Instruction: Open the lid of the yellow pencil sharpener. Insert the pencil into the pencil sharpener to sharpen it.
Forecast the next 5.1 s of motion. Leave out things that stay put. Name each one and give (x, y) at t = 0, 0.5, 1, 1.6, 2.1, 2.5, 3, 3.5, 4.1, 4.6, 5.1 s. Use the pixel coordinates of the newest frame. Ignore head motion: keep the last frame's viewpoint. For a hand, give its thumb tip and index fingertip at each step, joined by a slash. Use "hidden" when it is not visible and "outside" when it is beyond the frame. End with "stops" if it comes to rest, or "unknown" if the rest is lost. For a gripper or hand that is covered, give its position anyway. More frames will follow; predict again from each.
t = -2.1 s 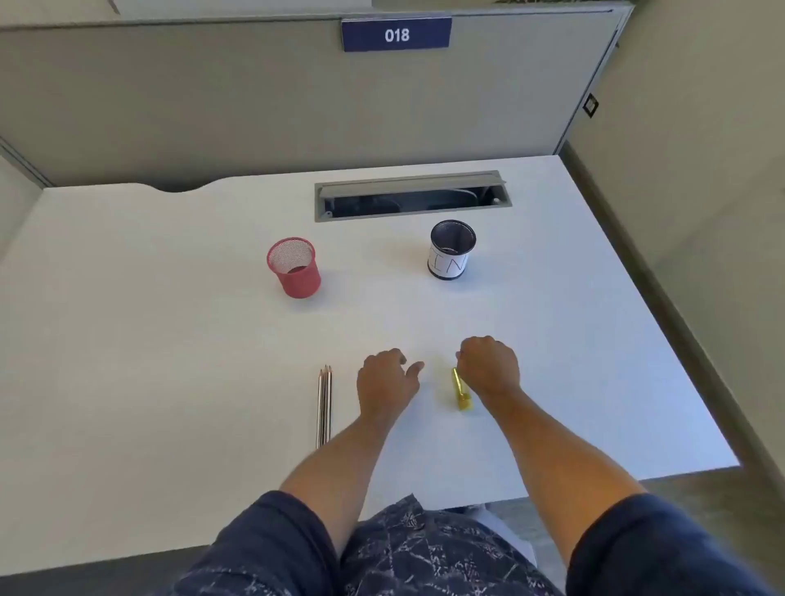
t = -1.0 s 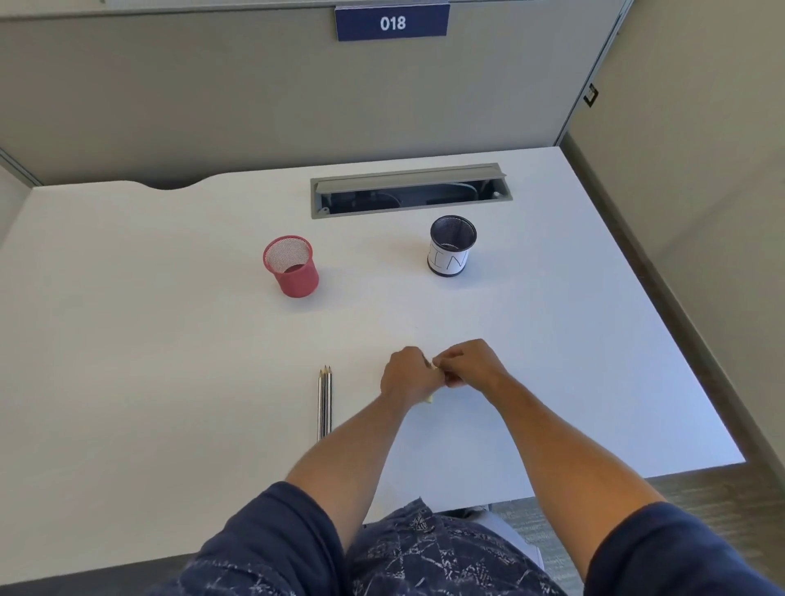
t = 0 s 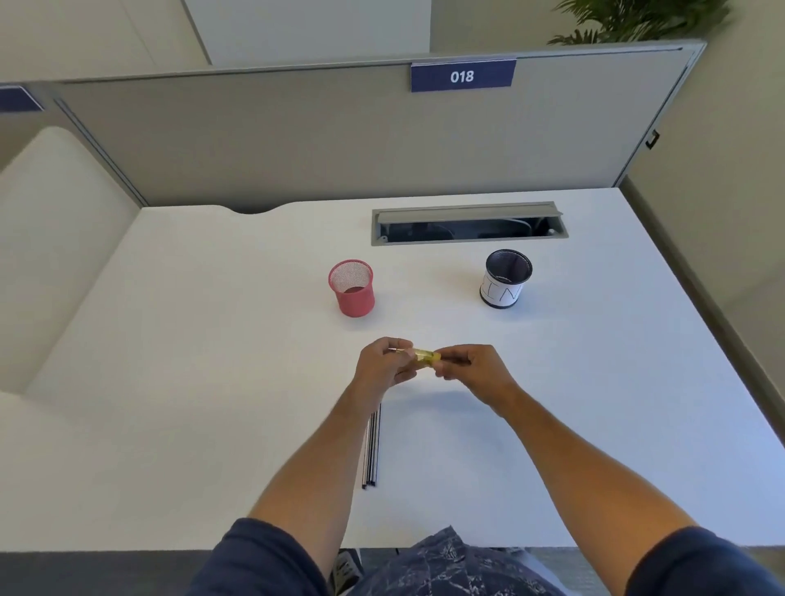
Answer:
yellow pencil sharpener: (421, 356) (422, 357) (418, 358) (410, 347) (405, 345) (397, 345) (396, 351) (396, 356) (393, 353) (386, 347) (373, 351)
left hand: (412, 353)/(410, 348) (410, 350)/(412, 355) (405, 351)/(407, 356) (401, 341)/(402, 348) (396, 343)/(397, 354) (387, 339)/(390, 353) (385, 344)/(389, 359) (385, 350)/(388, 361) (384, 364)/(386, 348) (377, 358)/(380, 340) (365, 362)/(367, 345)
right hand: (435, 367)/(433, 358) (433, 368)/(438, 362) (428, 368)/(437, 367) (418, 345)/(415, 349) (429, 349)/(420, 356) (425, 353)/(411, 339) (417, 353)/(408, 355) (409, 361)/(413, 356) (424, 368)/(417, 361) (421, 381)/(420, 384) (394, 432)/(371, 420)

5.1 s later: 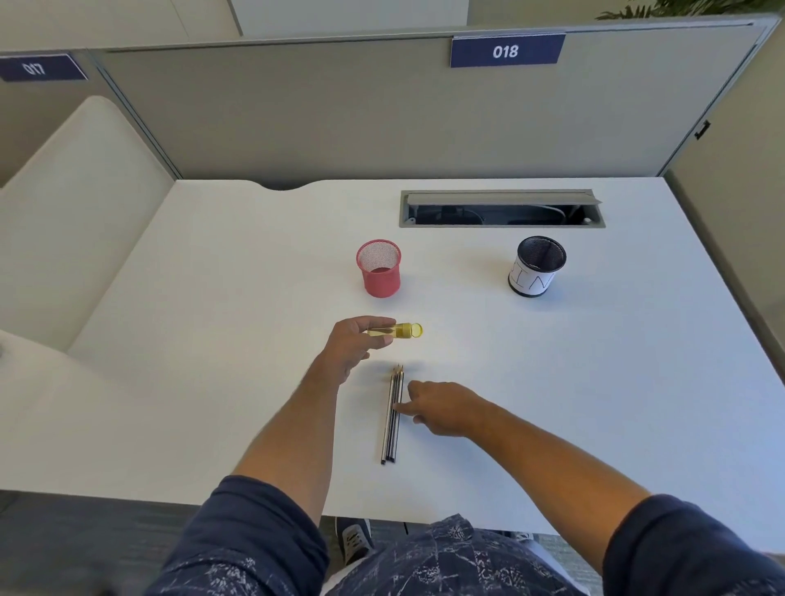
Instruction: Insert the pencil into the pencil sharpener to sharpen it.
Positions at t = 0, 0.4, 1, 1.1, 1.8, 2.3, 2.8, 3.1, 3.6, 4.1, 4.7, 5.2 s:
yellow pencil sharpener: (399, 331) (397, 330) (401, 325) (400, 320) (408, 318) (419, 330) (429, 326) (431, 330) (423, 324) stops
black and silver striped pencil: (397, 414) (412, 416) (458, 365) (466, 350) (457, 325) (472, 326) (480, 333) (475, 337) (478, 319) (471, 333) (477, 324) (483, 321)
left hand: (390, 341)/(393, 325) (389, 340)/(393, 324) (392, 337)/(396, 320) (391, 333)/(395, 316) (398, 330)/(404, 314) (413, 323)/(417, 332) (423, 335)/(429, 319) (426, 342)/(431, 323) (418, 319)/(421, 327) (421, 341)/(425, 321) (421, 323)/(422, 326) (419, 314)/(422, 325)
right hand: (415, 412)/(393, 399) (419, 412)/(413, 407) (466, 374)/(457, 368) (469, 356)/(460, 351) (454, 327)/(448, 320) (451, 331)/(451, 328) (453, 329)/(455, 340) (451, 335)/(456, 345) (449, 327)/(454, 328) (440, 332)/(447, 348) (444, 328)/(448, 325) (451, 326)/(460, 326)

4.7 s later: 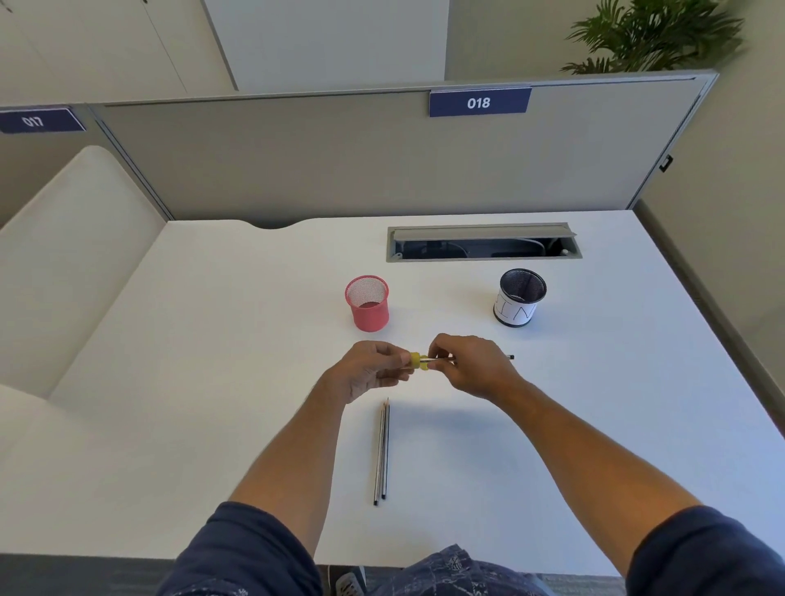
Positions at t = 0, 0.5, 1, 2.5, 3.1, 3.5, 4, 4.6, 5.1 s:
black and silver striped pencil: (464, 358) (469, 355) (462, 368) (458, 371) (458, 353) (461, 361) (454, 368) (462, 359) (454, 374)
left hand: (409, 358)/(410, 360) (407, 348)/(411, 359) (404, 374)/(409, 355) (403, 377)/(407, 361) (398, 340)/(400, 357) (407, 359)/(406, 360) (408, 363)/(407, 355) (407, 359)/(408, 360) (409, 371)/(409, 358)
right hand: (432, 361)/(435, 358) (438, 359)/(447, 359) (432, 359)/(433, 375) (428, 368)/(437, 386) (432, 357)/(436, 356) (435, 357)/(435, 366) (429, 368)/(432, 370) (435, 356)/(437, 364) (431, 363)/(432, 382)

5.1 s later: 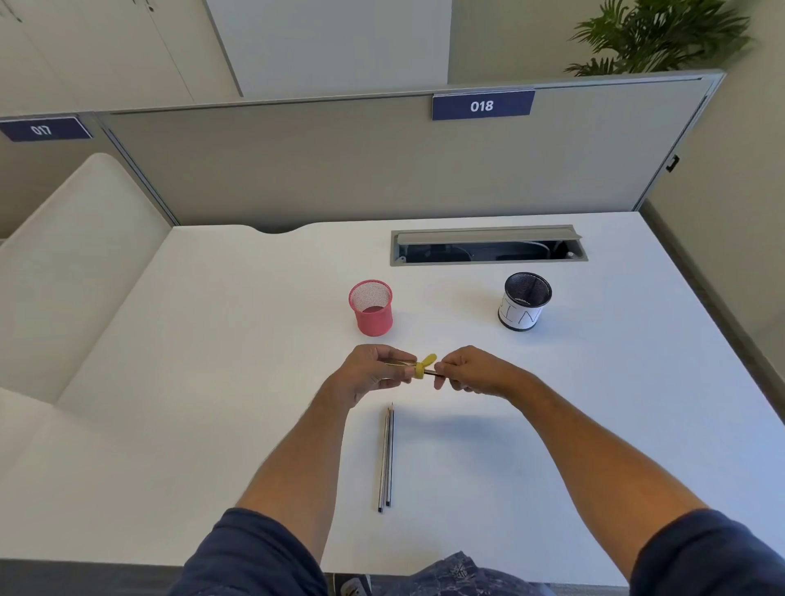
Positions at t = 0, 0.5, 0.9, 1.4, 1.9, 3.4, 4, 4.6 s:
black and silver striped pencil: (459, 380) (463, 358) (464, 374) (458, 381) (462, 349) (465, 364) (458, 373) (463, 358)
left hand: (413, 376)/(413, 363) (404, 352)/(405, 365) (413, 376)/(413, 371) (416, 378)/(415, 366) (405, 342)/(403, 359) (413, 366)/(411, 363) (412, 376)/(414, 363) (407, 344)/(404, 360)
right hand: (435, 368)/(437, 387) (437, 363)/(440, 363) (436, 370)/(436, 382) (435, 368)/(438, 392) (438, 356)/(442, 355) (436, 360)/(438, 368) (430, 370)/(433, 379) (436, 361)/(440, 360)

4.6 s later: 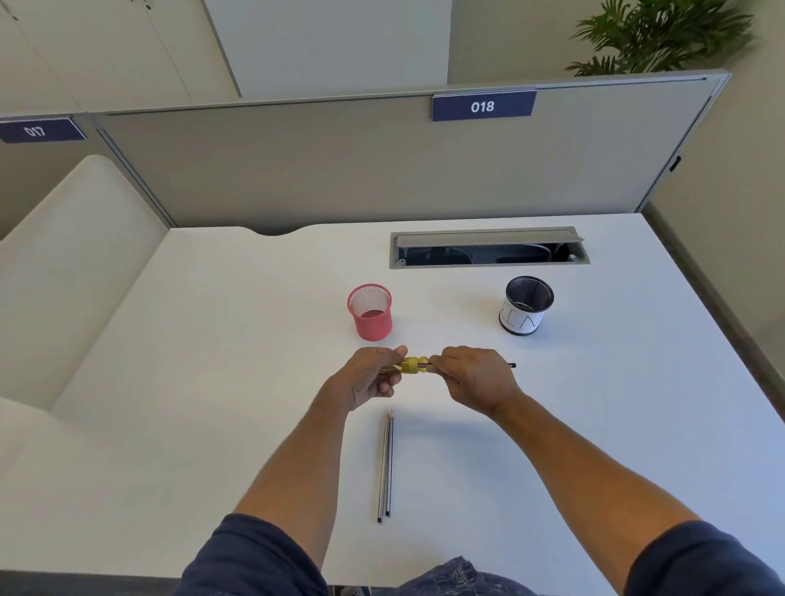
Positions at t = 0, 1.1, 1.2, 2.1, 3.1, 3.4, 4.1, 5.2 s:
yellow pencil sharpener: (408, 365) (408, 366) (409, 365) (421, 383) (406, 364) (413, 369) (414, 365) (419, 375)
black and silver striped pencil: (464, 365) (461, 361) (464, 360) (461, 392) (462, 359) (464, 367) (460, 368) (460, 383)
left hand: (407, 351)/(404, 367) (405, 353)/(401, 367) (406, 351)/(403, 365) (419, 393)/(420, 378) (401, 349)/(403, 364) (410, 369)/(409, 368) (412, 363)/(411, 367) (419, 388)/(419, 372)
right hand: (436, 368)/(440, 368) (439, 365)/(440, 363) (436, 362)/(443, 361) (438, 385)/(445, 406) (444, 358)/(442, 361) (441, 369)/(446, 371) (441, 369)/(443, 367) (437, 369)/(441, 391)

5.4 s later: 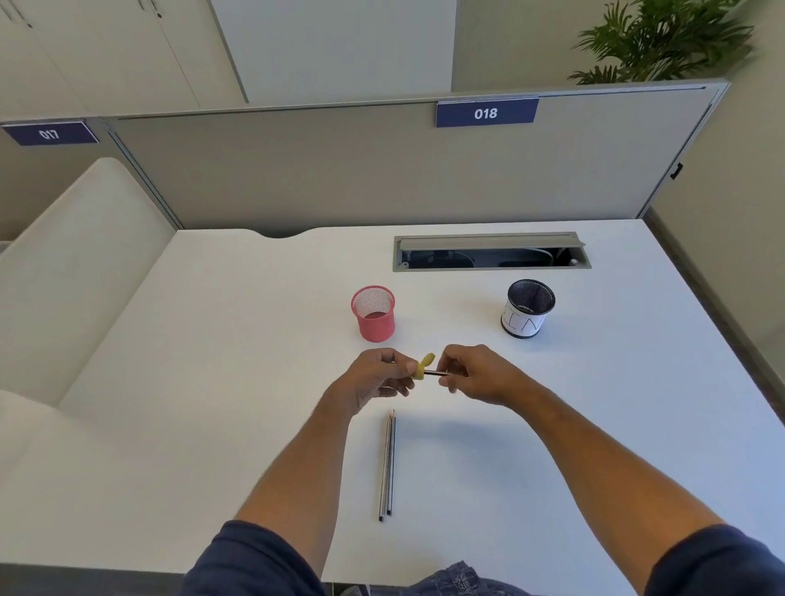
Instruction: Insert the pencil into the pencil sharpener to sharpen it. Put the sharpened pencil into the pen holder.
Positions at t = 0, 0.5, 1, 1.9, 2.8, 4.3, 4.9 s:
black and silver striped pencil: (461, 376) (469, 352) (465, 380) (466, 386) (485, 362) (511, 429) (506, 439)
left hand: (419, 370)/(416, 372) (410, 347)/(412, 360) (422, 391)/(420, 375) (420, 389)/(418, 377) (433, 387)/(426, 380) (422, 386)/(421, 379) (417, 385)/(417, 379)
right hand: (443, 382)/(442, 377) (442, 354)/(444, 355) (440, 373)/(446, 390) (444, 381)/(445, 387) (471, 365)/(470, 365) (501, 400)/(513, 411) (494, 411)/(504, 416)

